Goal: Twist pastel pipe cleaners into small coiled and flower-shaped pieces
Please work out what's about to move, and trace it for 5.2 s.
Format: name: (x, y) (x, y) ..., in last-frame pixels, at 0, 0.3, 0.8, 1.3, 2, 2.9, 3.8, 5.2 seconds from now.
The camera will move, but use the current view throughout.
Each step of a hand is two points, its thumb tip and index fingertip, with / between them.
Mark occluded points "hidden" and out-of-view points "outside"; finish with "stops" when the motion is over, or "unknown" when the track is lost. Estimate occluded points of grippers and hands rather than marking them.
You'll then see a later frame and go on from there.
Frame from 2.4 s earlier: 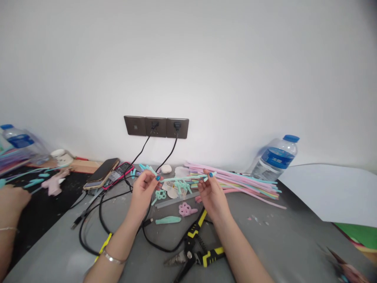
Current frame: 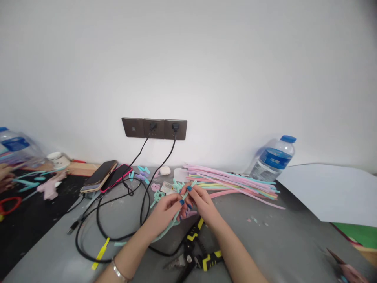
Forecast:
mint green pipe cleaner: (176, 217) (175, 219) (177, 216) (178, 216) (178, 215) (180, 197) (180, 198) (177, 209)
left hand: (186, 201)/(186, 209) (185, 202)/(185, 211) (186, 203)/(185, 211) (187, 204)/(184, 212) (184, 205)/(185, 212) (178, 200)/(178, 210) (178, 196)/(174, 207) (179, 198)/(181, 208)
right hand: (187, 186)/(183, 194) (186, 187)/(181, 196) (186, 188)/(180, 197) (185, 188)/(180, 197) (185, 189)/(179, 198) (181, 191)/(180, 195) (179, 196)/(180, 200) (181, 199)/(180, 197)

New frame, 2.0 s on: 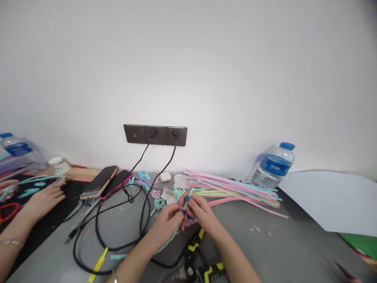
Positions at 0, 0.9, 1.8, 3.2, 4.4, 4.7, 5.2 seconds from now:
mint green pipe cleaner: (179, 223) (181, 205) (181, 205) (178, 217) (182, 209) (181, 207) (181, 201)
left hand: (185, 213)/(186, 221) (179, 208)/(179, 218) (179, 203)/(175, 215) (180, 205)/(182, 216) (182, 208)/(189, 207) (180, 208)/(188, 204) (178, 204)/(184, 208)
right hand: (186, 196)/(180, 205) (182, 198)/(181, 202) (180, 203)/(181, 208) (182, 207)/(181, 205) (185, 199)/(185, 203) (185, 197)/(186, 200) (187, 194)/(186, 196)

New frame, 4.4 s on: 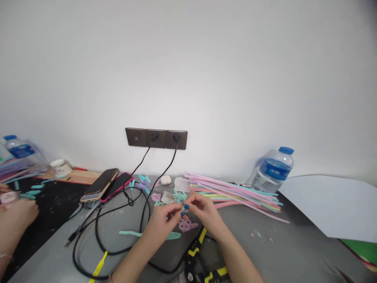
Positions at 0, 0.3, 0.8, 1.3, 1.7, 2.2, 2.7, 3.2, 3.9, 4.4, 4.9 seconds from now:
mint green pipe cleaner: (182, 213) (182, 211) (182, 205) stops
left hand: (182, 211)/(189, 210) (181, 211)/(188, 208) (179, 208)/(185, 211) (176, 208)/(178, 205) (175, 207)/(175, 211) (175, 211)/(178, 215) (181, 209)/(181, 209) (178, 210)/(183, 210) (177, 209)/(180, 208) (175, 208)/(180, 208) (177, 209)/(181, 212)
right hand: (185, 203)/(186, 207) (186, 200)/(186, 204) (188, 198)/(187, 199) (187, 198)/(187, 202) (184, 201)/(183, 203) (185, 200)/(187, 207) (186, 199)/(187, 205) (184, 203)/(184, 204) stops

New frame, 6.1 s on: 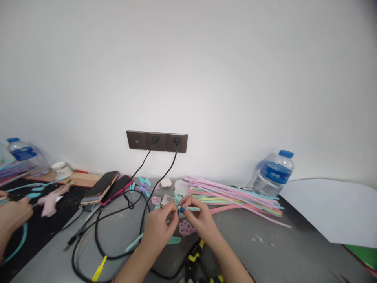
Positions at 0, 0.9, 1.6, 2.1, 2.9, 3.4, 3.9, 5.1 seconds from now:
left hand: (174, 212)/(177, 216) (173, 209)/(180, 208) (175, 208)/(177, 210) (173, 209)/(178, 209) (174, 208)/(181, 207) (177, 211)/(181, 204) (175, 210)/(181, 209) (176, 210)/(180, 208)

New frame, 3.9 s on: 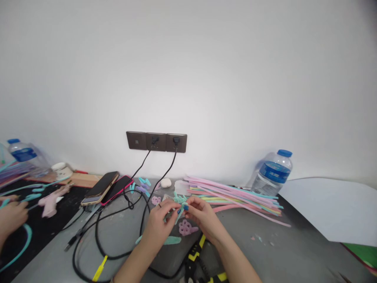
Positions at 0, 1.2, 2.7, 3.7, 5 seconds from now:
mint green pipe cleaner: (181, 209) (180, 209) (184, 208) (190, 210) (195, 207)
left hand: (175, 209)/(181, 208) (176, 210)/(180, 207) (177, 204)/(178, 203) (177, 210)/(175, 210) (177, 204)/(174, 206)

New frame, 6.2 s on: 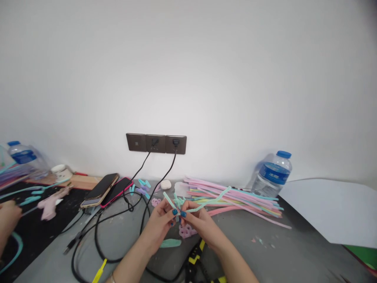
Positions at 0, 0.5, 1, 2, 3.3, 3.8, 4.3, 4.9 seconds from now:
mint green pipe cleaner: (193, 210) (194, 204) (189, 206) (190, 201) (190, 202) (191, 201) (188, 217) (191, 213)
left hand: (178, 209)/(176, 206) (177, 208)/(175, 206) (185, 230)/(181, 228) (183, 217)/(186, 237) (176, 213)/(183, 209) (174, 211)/(179, 201) (177, 206)/(180, 206) (179, 210)/(179, 205)
right hand: (182, 212)/(184, 216) (188, 207)/(187, 207) (186, 211)/(187, 211) (185, 205)/(190, 207) (186, 203)/(186, 205) (186, 202)/(188, 202) (182, 213)/(177, 213) (185, 210)/(181, 213)

